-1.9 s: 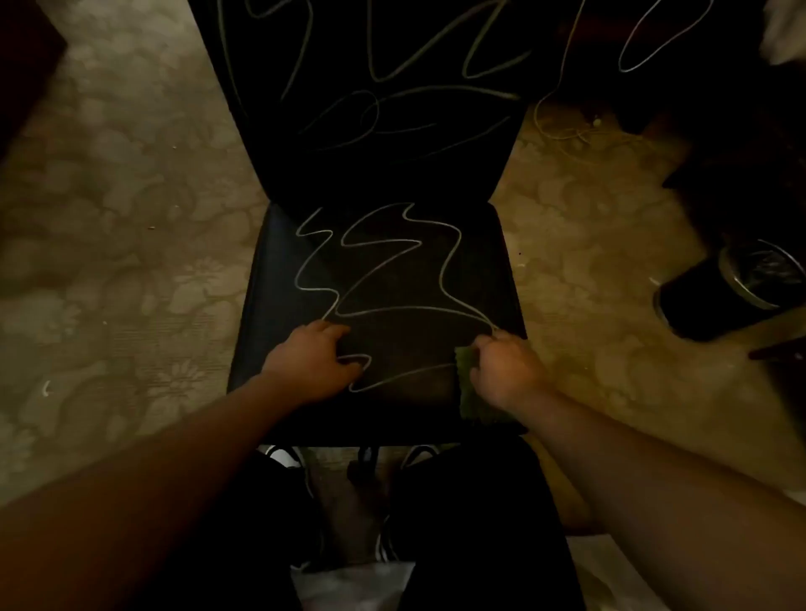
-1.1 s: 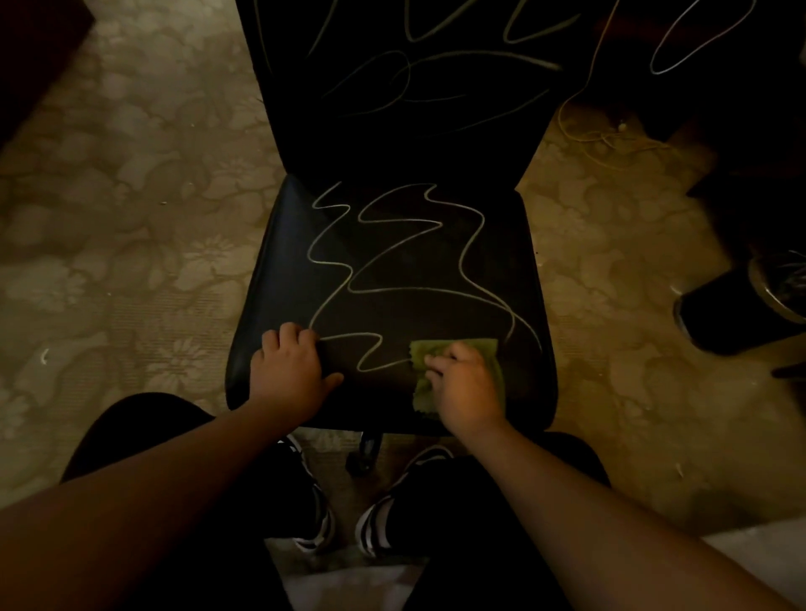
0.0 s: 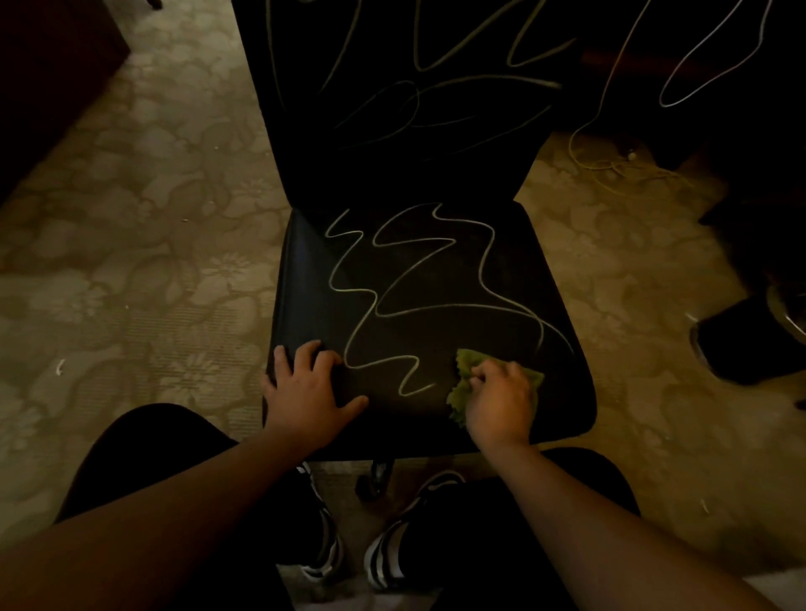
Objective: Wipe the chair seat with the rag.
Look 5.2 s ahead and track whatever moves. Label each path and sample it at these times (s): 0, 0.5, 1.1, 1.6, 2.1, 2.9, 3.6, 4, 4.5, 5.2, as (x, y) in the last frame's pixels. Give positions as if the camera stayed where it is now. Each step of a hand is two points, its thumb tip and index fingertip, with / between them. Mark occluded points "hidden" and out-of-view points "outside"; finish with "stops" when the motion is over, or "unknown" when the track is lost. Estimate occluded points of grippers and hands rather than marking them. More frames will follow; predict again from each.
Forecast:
black swivel office chair: (408, 227) (402, 232) (392, 235) (385, 234) (375, 235) (362, 238) (356, 240) (350, 242) (348, 244) (338, 250)
green rag: (489, 384) (486, 388) (451, 400) (420, 415) (446, 403) (424, 409) (440, 395) (496, 355) (474, 360) (478, 358)
left hand: (368, 399)/(341, 358) (362, 400)/(335, 359) (364, 403)/(340, 354) (373, 408)/(346, 356) (374, 412)/(347, 358) (380, 420)/(348, 361) (382, 412)/(345, 352) (368, 400)/(338, 347) (360, 399)/(326, 342) (353, 392)/(315, 346)
right hand: (476, 378)/(472, 374) (471, 382)/(465, 378) (437, 396)/(432, 395) (403, 421)/(399, 416) (429, 399)/(424, 395) (407, 409)/(402, 408) (424, 393)/(423, 394) (481, 351)/(479, 347) (459, 355)/(457, 349) (464, 355)/(463, 351)

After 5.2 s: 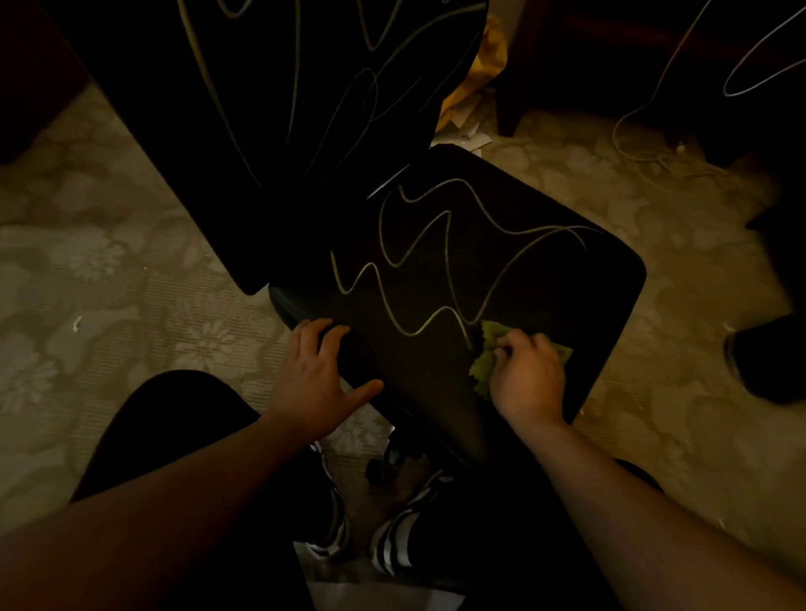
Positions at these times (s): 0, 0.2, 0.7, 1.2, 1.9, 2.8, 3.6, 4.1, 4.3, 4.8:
black swivel office chair: (375, 228) (373, 227) (369, 226) (365, 222) (364, 221) (359, 215) (360, 208) (367, 205) (372, 204) (380, 204)
green rag: (515, 357) (457, 371) (464, 340) (460, 319) (415, 319) (403, 274) (322, 264) (346, 254) (391, 253) (432, 274)
left hand: (380, 382)/(342, 329) (382, 385)/(342, 331) (370, 371)/(323, 317) (372, 371)/(322, 317) (372, 364)/(315, 311) (370, 355)/(312, 298) (375, 345)/(312, 291) (372, 344)/(309, 284) (369, 338)/(317, 280) (378, 328)/(335, 284)
right hand: (500, 352)/(499, 347) (436, 367)/(432, 365) (447, 336)/(444, 331) (449, 315)/(450, 309) (399, 346)/(380, 323) (385, 298)/(377, 255) (318, 288)/(288, 268) (344, 277)/(315, 249) (379, 276)/(362, 240) (426, 297)/(406, 262)

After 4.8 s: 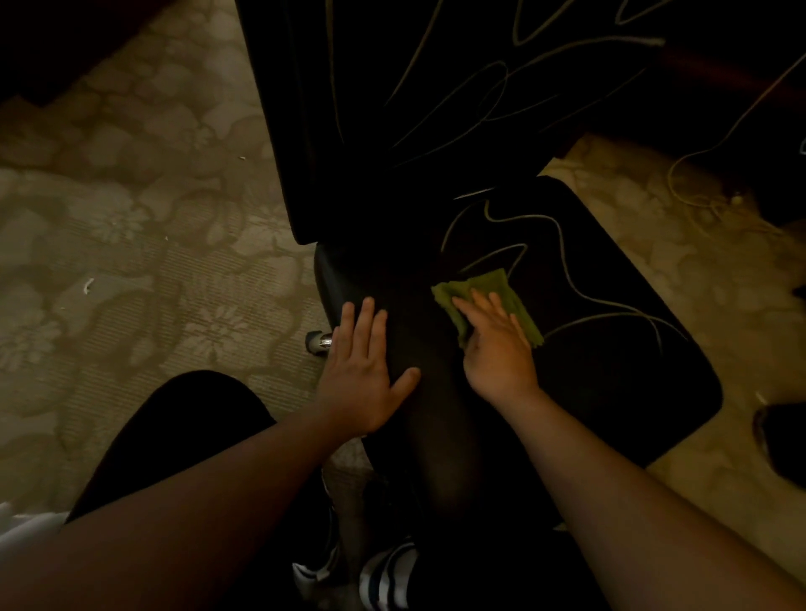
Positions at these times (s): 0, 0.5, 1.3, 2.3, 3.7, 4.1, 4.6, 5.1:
black swivel office chair: (443, 227) (456, 228) (481, 232) (529, 247) (592, 279) (607, 284) (621, 292) (628, 299)
green rag: (485, 311) (478, 340) (542, 365) (548, 396) (583, 454) (534, 430) (529, 407) (533, 366)
left hand: (418, 363)/(377, 304) (440, 378)/(403, 323) (448, 381)/(441, 331) (437, 368)/(439, 328) (465, 403)/(467, 355) (471, 397)/(458, 346) (466, 377)/(450, 331) (451, 367)/(441, 320)
right hand: (474, 335)/(457, 292) (466, 367)/(449, 321) (527, 392)/(513, 342) (518, 420)/(516, 367) (545, 472)/(560, 413) (514, 459)/(504, 403) (505, 442)/(489, 386) (509, 392)/(500, 340)

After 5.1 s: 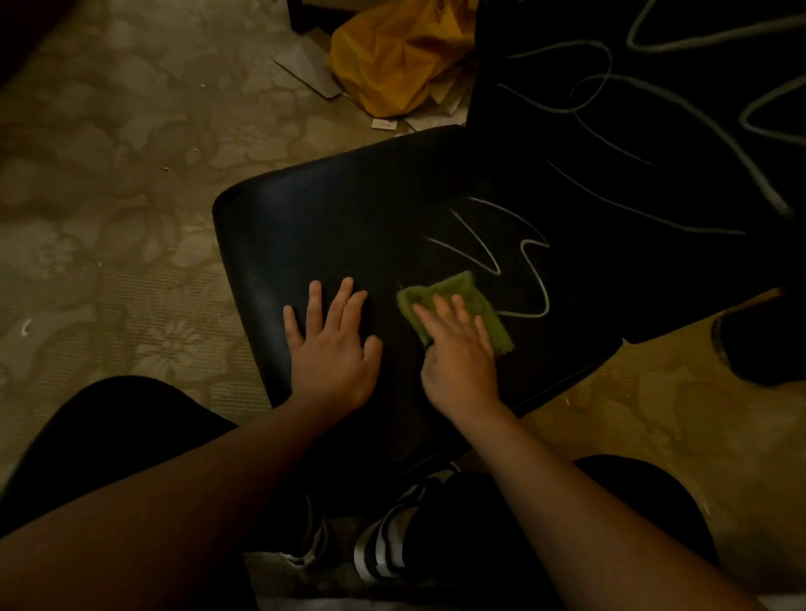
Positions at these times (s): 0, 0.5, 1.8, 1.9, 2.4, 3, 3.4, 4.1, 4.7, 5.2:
black swivel office chair: (529, 229) (525, 229) (546, 233) (545, 232) (546, 231) (549, 234) (546, 237) stops
green rag: (453, 314) (458, 274) (494, 241) (458, 234) (529, 221) (507, 244) (512, 276) (543, 310) (590, 334) (513, 338)
left hand: (373, 330)/(359, 286) (359, 319)/(353, 277) (420, 281)/(399, 247) (419, 281)/(398, 247) (422, 282)/(399, 246) (422, 284)/(399, 249) (422, 285)/(396, 250) (424, 288)/(417, 252) (436, 329)/(429, 285) (435, 329)/(430, 286)
right hand: (434, 344)/(418, 295) (441, 295)/(433, 251) (469, 257)/(468, 213) (440, 266)/(426, 220) (509, 236)/(512, 198) (493, 267)/(483, 226) (491, 308)/(481, 256) (514, 335)/(515, 282) (557, 345)/(573, 298) (496, 372)/(482, 318)

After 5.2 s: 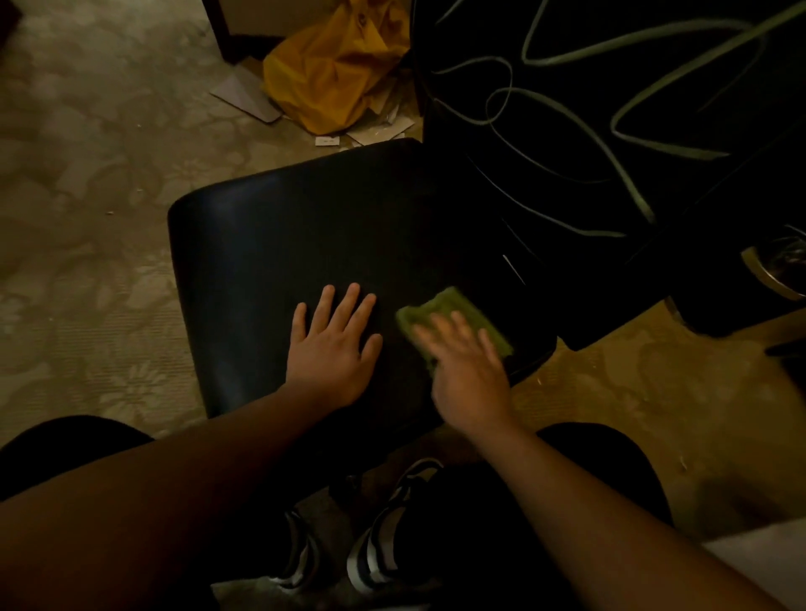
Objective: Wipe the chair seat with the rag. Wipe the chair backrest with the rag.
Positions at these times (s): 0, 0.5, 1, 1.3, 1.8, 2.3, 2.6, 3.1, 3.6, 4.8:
black swivel office chair: (472, 232) (465, 234) (451, 223) (431, 212) (396, 204) (344, 205) (315, 209) (270, 228) (220, 232) outside
green rag: (453, 328) (447, 344) (434, 350) (461, 334) (425, 350) (457, 314) (377, 339) (435, 310) (351, 337) hidden
left hand: (378, 331)/(370, 290) (342, 338)/(335, 297) (340, 335)/(342, 312) (306, 351)/(286, 305) (313, 369)/(305, 327) (306, 369)/(283, 324) (306, 376)/(298, 342) (274, 377)/(270, 340) (166, 362)/(162, 345) unknown
right hand: (442, 363)/(422, 313) (425, 380)/(414, 324) (423, 382)/(401, 332) (438, 357)/(432, 306) (418, 383)/(393, 338) (429, 337)/(427, 290) (367, 380)/(341, 339) (423, 341)/(405, 299) (339, 363)/(325, 316) unknown

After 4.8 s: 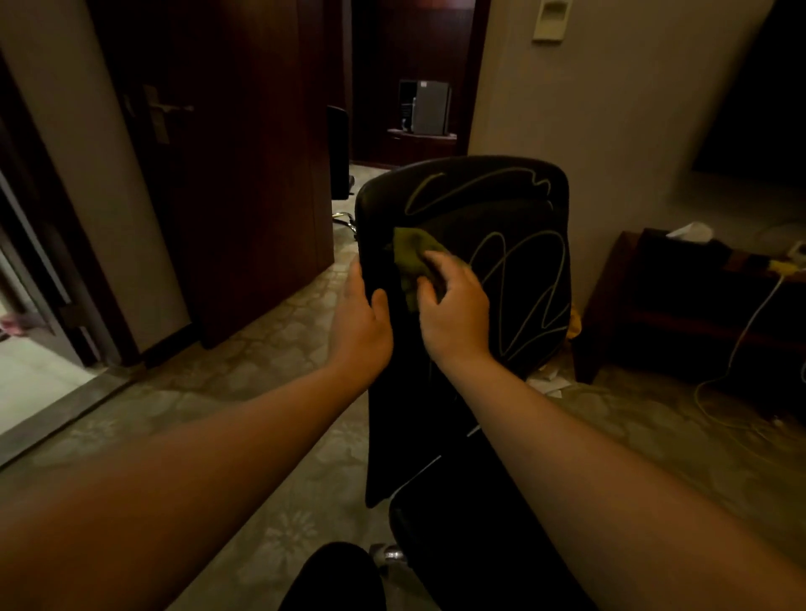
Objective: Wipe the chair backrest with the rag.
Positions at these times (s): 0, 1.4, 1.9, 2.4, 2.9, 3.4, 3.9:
black swivel office chair: (472, 403) (472, 358) (480, 361) (495, 325) (510, 334) (520, 334) (534, 331)
green rag: (419, 258) (453, 191) (403, 217) (483, 195) (454, 276) (445, 381) (479, 282)
left hand: (380, 287)/(375, 249) (390, 260)/(384, 260) (388, 254)/(385, 252) (404, 248)/(402, 246) (414, 249)/(412, 244) (416, 248)/(414, 243) (424, 262)/(426, 261)
right hand: (424, 274)/(427, 251) (442, 203)/(453, 175) (398, 235)/(386, 202) (474, 208)/(473, 177) (456, 297)/(433, 280) (448, 404)/(423, 392) (476, 305)/(457, 287)

